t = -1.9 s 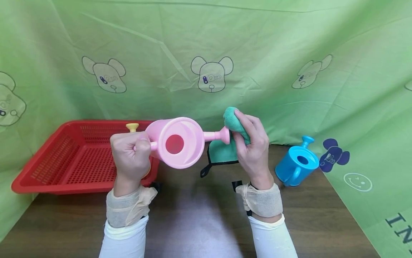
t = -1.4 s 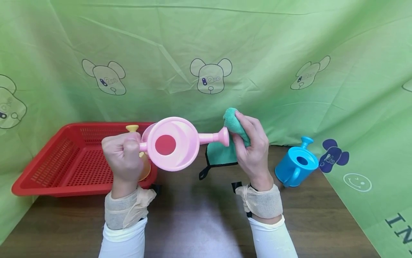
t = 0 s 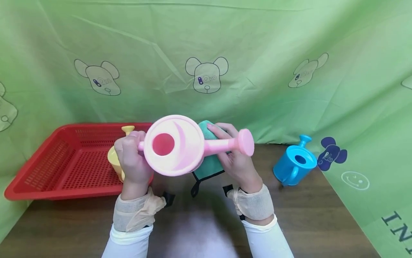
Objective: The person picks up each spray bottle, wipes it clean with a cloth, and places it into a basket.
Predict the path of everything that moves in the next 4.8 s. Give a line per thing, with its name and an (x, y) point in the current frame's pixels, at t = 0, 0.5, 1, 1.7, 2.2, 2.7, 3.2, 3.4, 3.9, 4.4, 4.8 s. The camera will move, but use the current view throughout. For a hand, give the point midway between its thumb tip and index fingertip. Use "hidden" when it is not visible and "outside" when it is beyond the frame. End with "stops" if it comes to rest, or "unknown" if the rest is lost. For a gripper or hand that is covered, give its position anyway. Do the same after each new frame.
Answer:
pink watering can: (174, 145) (168, 144) (166, 137) (144, 126) (139, 122) (153, 123) (160, 122) (161, 122) (154, 121) (146, 121) (145, 119)
green cloth with black trim: (209, 155) (207, 158) (210, 157) (193, 160) (188, 165) (191, 162) (196, 155) (197, 153) (199, 153) (194, 164) (193, 170)
left hand: (139, 145) (132, 142) (133, 134) (133, 137) (131, 141) (141, 140) (144, 139) (145, 138) (142, 138) (135, 139) (132, 140)
right hand: (213, 136) (210, 136) (214, 132) (193, 145) (187, 152) (193, 149) (203, 139) (206, 135) (203, 135) (194, 147) (189, 155)

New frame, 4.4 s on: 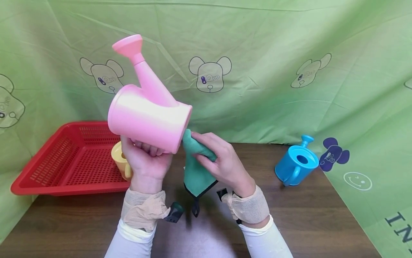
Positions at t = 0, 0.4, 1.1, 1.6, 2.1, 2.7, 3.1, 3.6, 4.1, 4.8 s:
pink watering can: (150, 119) (150, 118) (157, 115) (167, 120) (164, 123) (172, 135) (184, 146) (181, 146) (172, 139) (180, 143)
green cloth with black trim: (197, 162) (196, 168) (200, 159) (203, 155) (206, 152) (209, 152) (214, 155) (209, 162) (209, 169) (214, 160)
left hand: (139, 136) (137, 138) (134, 137) (142, 136) (143, 142) (162, 150) (178, 151) (175, 146) (159, 143) (173, 148)
right hand: (197, 145) (192, 153) (200, 143) (206, 138) (210, 135) (211, 135) (211, 137) (204, 146) (201, 156) (211, 142)

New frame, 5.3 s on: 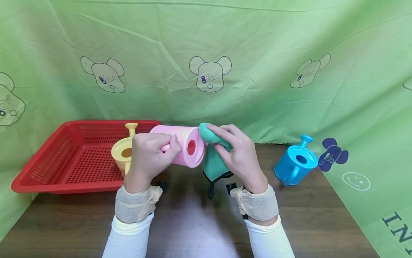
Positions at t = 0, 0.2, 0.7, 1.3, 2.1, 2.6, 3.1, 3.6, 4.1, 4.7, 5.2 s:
pink watering can: (182, 144) (178, 144) (171, 151) (178, 173) (187, 176) (197, 185) (213, 194) (220, 201) (218, 202) (215, 194) (202, 183)
green cloth with black trim: (213, 153) (222, 146) (243, 144) (218, 154) (226, 160) (228, 161) (222, 152) (215, 153) (217, 156) (222, 158) (228, 159)
left hand: (170, 148) (161, 149) (141, 148) (148, 154) (159, 156) (171, 165) (189, 176) (200, 179) (198, 177) (196, 171) (181, 162)
right hand: (216, 134) (229, 125) (248, 123) (216, 143) (225, 157) (227, 157) (221, 151) (219, 156) (223, 158) (227, 160) (232, 155)

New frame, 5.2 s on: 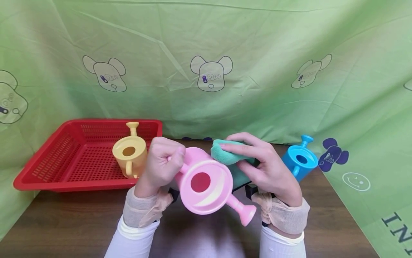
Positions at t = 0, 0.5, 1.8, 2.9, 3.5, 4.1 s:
pink watering can: (203, 181) (134, 133) (95, 155) (92, 158) (98, 157) (100, 156)
green cloth with black trim: (229, 158) (244, 150) (236, 153) (233, 154) stops
left hand: (182, 161) (92, 130) (80, 146) (82, 161) (93, 159) (98, 160)
right hand: (233, 154) (248, 137) (240, 138) (237, 140) stops

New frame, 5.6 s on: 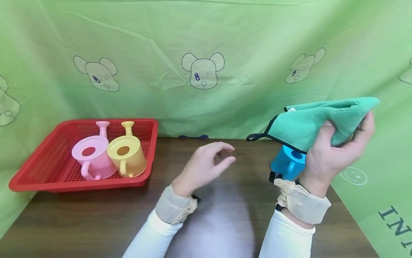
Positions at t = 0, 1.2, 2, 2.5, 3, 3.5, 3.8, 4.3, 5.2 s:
green cloth with black trim: (317, 123) (343, 128) (351, 131) (345, 129) (354, 130) (343, 126) (322, 122) (280, 119) (223, 128)
blue watering can: (290, 161) (293, 158) (280, 156) (243, 143) (205, 131) (192, 127) (189, 126) (189, 128) (184, 129)
left hand: (238, 156) (299, 172) (277, 155) (231, 140) (189, 133) (175, 132) (170, 131) (164, 133) (161, 135)
right hand: (356, 114) (383, 123) (395, 127) (385, 123) (384, 127) (369, 122) (348, 116) (305, 106) (232, 116)

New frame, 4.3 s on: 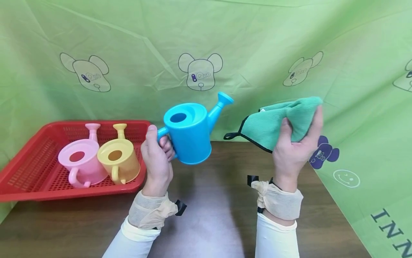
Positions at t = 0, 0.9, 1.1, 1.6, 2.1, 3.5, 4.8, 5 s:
green cloth with black trim: (281, 123) (223, 133) (218, 132) (212, 136) (207, 142) (201, 150) stops
blue watering can: (189, 133) (186, 134) (183, 133) (180, 133) (177, 131) (154, 120) (168, 124) (174, 127)
left hand: (161, 137) (157, 139) (156, 139) (156, 137) (153, 137) (129, 138) (155, 134) (162, 134)
right hand: (308, 110) (232, 120) (228, 123) (220, 125) (214, 129) (202, 139) (204, 137) (206, 135)

